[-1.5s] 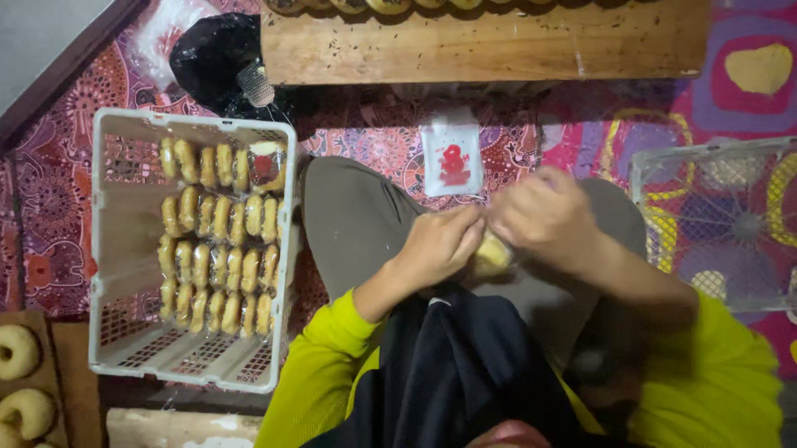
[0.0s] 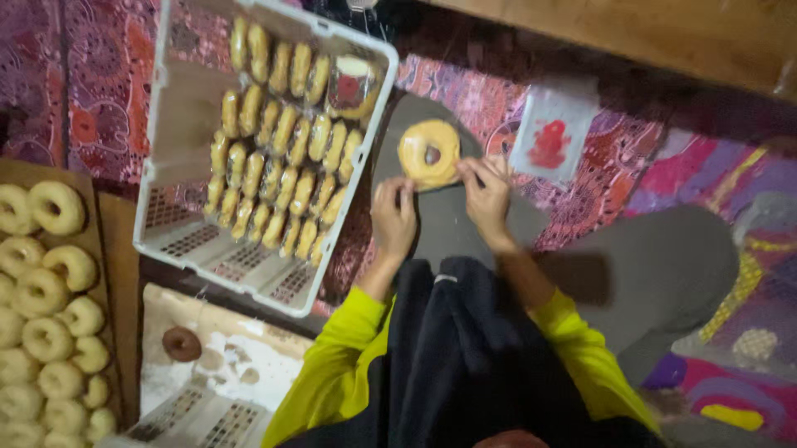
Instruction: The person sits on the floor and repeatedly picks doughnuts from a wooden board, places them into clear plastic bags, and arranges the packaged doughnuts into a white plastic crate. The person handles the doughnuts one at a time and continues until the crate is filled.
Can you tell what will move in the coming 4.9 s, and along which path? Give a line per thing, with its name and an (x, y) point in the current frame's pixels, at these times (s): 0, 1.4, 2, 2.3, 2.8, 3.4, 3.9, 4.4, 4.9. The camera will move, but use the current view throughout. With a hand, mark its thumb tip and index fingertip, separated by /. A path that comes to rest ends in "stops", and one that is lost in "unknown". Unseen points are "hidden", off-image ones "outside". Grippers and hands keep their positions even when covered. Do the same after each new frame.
doughnut with cream and chocolate sprinkles: (430, 153) (645, 134) stops
doughnut with cream and chocolate sprinkles: outside outside outside outside (707, 115) (641, 191) (608, 261) (513, 230) (432, 157)
clear plastic bag with red logo: (430, 157) (644, 134) stops
clear plastic bag with red logo: (552, 134) (551, 108) (499, 105) (537, 86) (641, 93) (624, 182) (598, 244) (508, 233) (431, 159)
left hand: (409, 183)/(406, 182) (522, 97)/(487, 69) (479, 82)/(494, 81) (503, 70)/(522, 66) (605, 75)/(624, 74) (601, 172)/(596, 136) (568, 229)/(582, 218) (497, 170)/(508, 173) (407, 175)/(403, 173)
right hand: (461, 166)/(463, 162) (534, 133)/(536, 100) outside (784, 43)/outside (620, 152)/(794, 115) (657, 161)/(651, 150) (668, 234)/(690, 205) (539, 186)/(525, 175) (460, 167)/(462, 170)

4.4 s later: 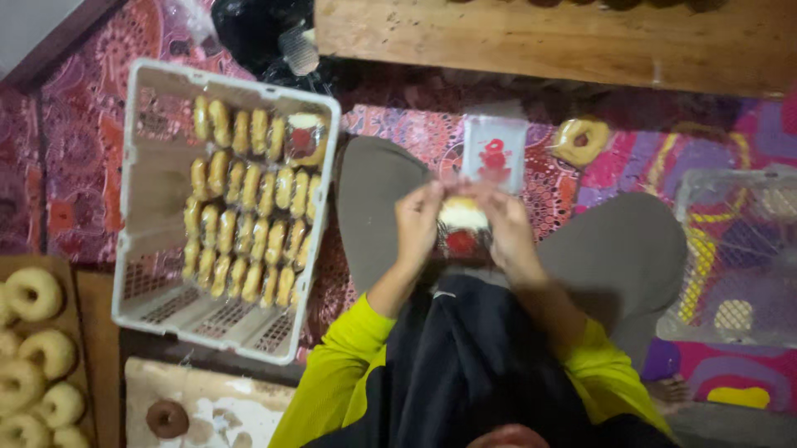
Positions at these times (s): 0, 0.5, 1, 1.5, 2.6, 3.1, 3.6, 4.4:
doughnut with cream and chocolate sprinkles: (462, 224) (390, 178) (582, 130) (591, 131) stops
doughnut with cream and chocolate sprinkles: outside outside outside outside (690, 7) (621, 117) (528, 167) (520, 262)
clear plastic bag with red logo: (462, 230) (390, 181) (579, 130) (589, 131) stops
clear plastic bag with red logo: (493, 153) (493, 153) (493, 153) (483, 155) (410, 134) (514, 96) (525, 162) (540, 288)
left hand: (443, 176)/(455, 179) (370, 198)/(366, 198) (475, 171)/(458, 120) (469, 173)/(449, 117) (378, 125)/(401, 123) (453, 84)/(488, 84) (510, 147)/(513, 144) (509, 249)/(518, 238)
right hand: (481, 185)/(470, 178) (418, 185)/(421, 188) (600, 129)/(611, 114) (456, 141)/(457, 135) (666, 62)/(770, 0) (589, 147)/(748, 91) (523, 206)/(615, 136) (574, 217)/(573, 179)

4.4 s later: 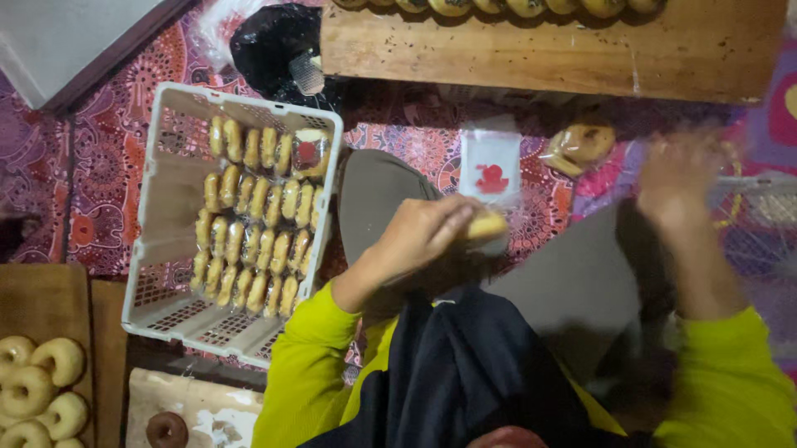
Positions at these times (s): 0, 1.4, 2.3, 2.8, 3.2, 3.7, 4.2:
doughnut with cream and chocolate sprinkles: (569, 159) (569, 159) (569, 159) (569, 159) (555, 146) (370, 172) (284, 199)
doughnut with cream and chocolate sprinkles: (585, 143) (585, 143) (298, 155) (260, 119) stops
doughnut with cream and chocolate sprinkles: (479, 227) (598, 127) (277, 152) (232, 125) (220, 104) stops
clear plastic bag with red logo: (567, 159) (567, 159) (567, 159) (567, 159) (553, 146) (368, 168) (284, 197)
clear plastic bag with red logo: (583, 143) (583, 143) (299, 157) (258, 120) stops
clear plastic bag with red logo: (479, 229) (597, 122) (274, 155) (229, 125) (218, 105) stops
left hand: (480, 226)/(490, 217) (532, 139)/(533, 130) (295, 176)/(275, 161) (232, 124)/(214, 131) (468, 158)/(466, 139) (373, 188)/(355, 146) (294, 198)/(276, 192)
right hand: (550, 205)/(545, 167) (591, 139)/(613, 134) (460, 235)/(435, 242) (581, 225)/(562, 223) (555, 178)/(580, 147) (481, 199)/(458, 185) (557, 208)/(540, 203)

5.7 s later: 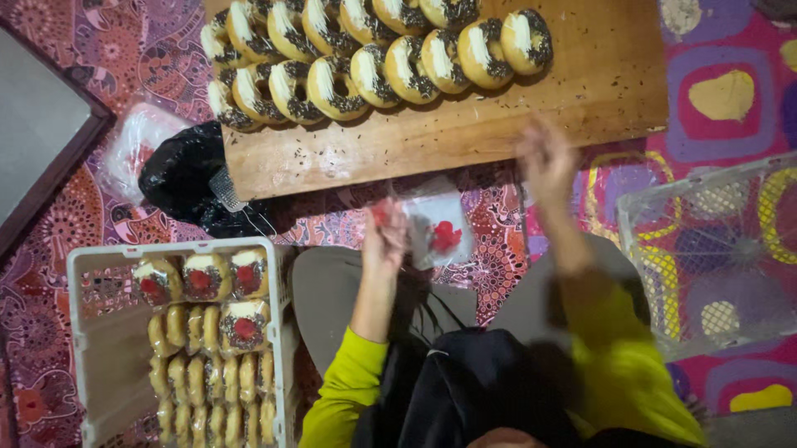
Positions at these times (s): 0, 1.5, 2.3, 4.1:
doughnut with cream and chocolate sprinkles: (526, 41) (474, 213) (490, 310) (533, 215)
clear plastic bag with red logo: (391, 224) (464, 201) (495, 298) (533, 215)
left hand: (373, 209)/(396, 203) (458, 210)/(464, 204) (472, 322)/(490, 306) (444, 251)/(419, 202)
right hand: (506, 141)/(518, 131) (491, 250)/(578, 192) (560, 257)/(574, 243) (452, 218)/(449, 201)

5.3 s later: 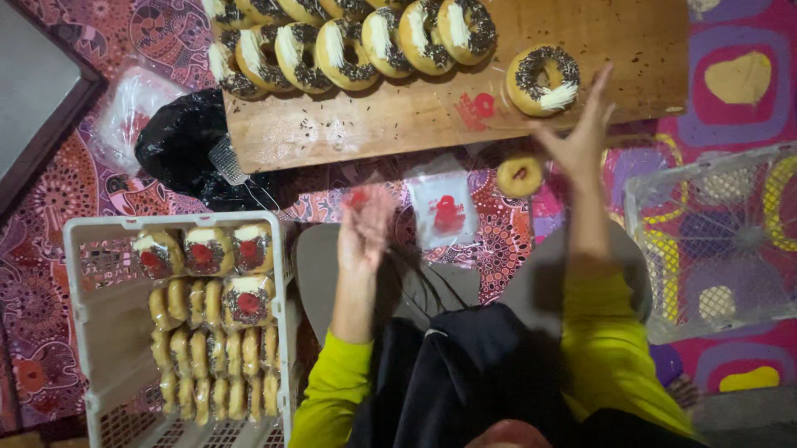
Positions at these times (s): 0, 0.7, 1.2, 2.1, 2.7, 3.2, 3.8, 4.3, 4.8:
doughnut with cream and chocolate sprinkles: (543, 81) (489, 192) (475, 189) (504, 323) (408, 246) (370, 250) (558, 188) stops
clear plastic bag with red logo: (367, 209) (442, 175) (465, 174) (501, 317) (410, 254) (369, 253) (555, 187) stops
clear plastic bag with red logo: (476, 107) (476, 107) (476, 107) (476, 107) (476, 107) (476, 107) (476, 107) (479, 209) (470, 249)
left hand: (342, 204)/(364, 192) (448, 168)/(452, 157) (448, 174)/(462, 166) (495, 301)/(502, 288) (382, 236)/(386, 228) (354, 270)/(353, 269) (440, 253)/(436, 228) (470, 172)/(493, 168) (437, 218)/(458, 190)
right hand: (529, 124)/(614, 66) (474, 212)/(579, 154) (478, 217)/(557, 145) (562, 237)/(566, 219) (433, 209)/(424, 211) (402, 240)/(406, 237) (543, 177)/(568, 156) (500, 267)/(483, 244) (465, 245)/(469, 218)

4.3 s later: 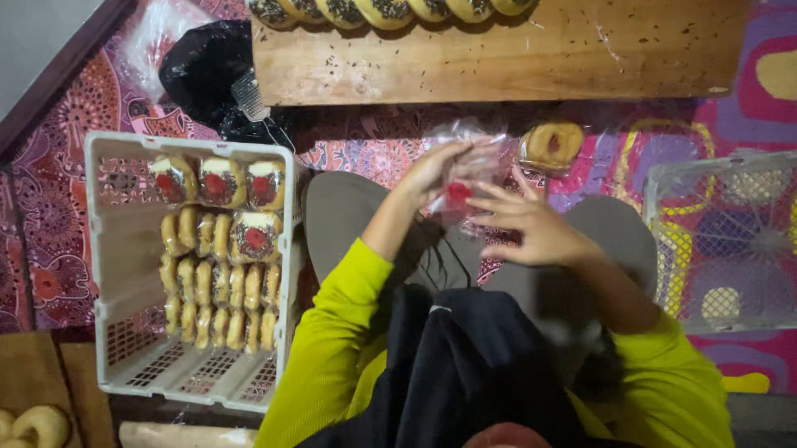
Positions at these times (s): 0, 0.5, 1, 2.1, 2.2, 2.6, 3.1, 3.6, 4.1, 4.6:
doughnut with cream and chocolate sprinkles: (513, 5) (513, 5) (513, 5) (508, 79) (506, 80) (489, 171) (472, 171) (501, 276) (463, 267) (364, 232)
clear plastic bag with red logo: (467, 174) (451, 205) (460, 235) (348, 201) (357, 194) (431, 156) (467, 163) (500, 269) (464, 273) (368, 235)
left hand: (465, 142)/(489, 143) (427, 183)/(450, 159) (439, 182)/(439, 179) (332, 187)/(359, 175) (338, 184)/(364, 171) (396, 149)/(411, 136) (466, 166)/(480, 159) (487, 236)/(495, 231) (438, 231)/(475, 223) (347, 252)/(349, 252)
right hand: (485, 237)/(469, 212) (451, 211)/(457, 183) (496, 191)/(484, 209) (511, 117)/(569, 43) (496, 120)/(573, 71) (480, 177)/(582, 124) (501, 202)/(563, 152) (509, 240)/(512, 224) (467, 270)/(458, 247) (401, 227)/(402, 230)

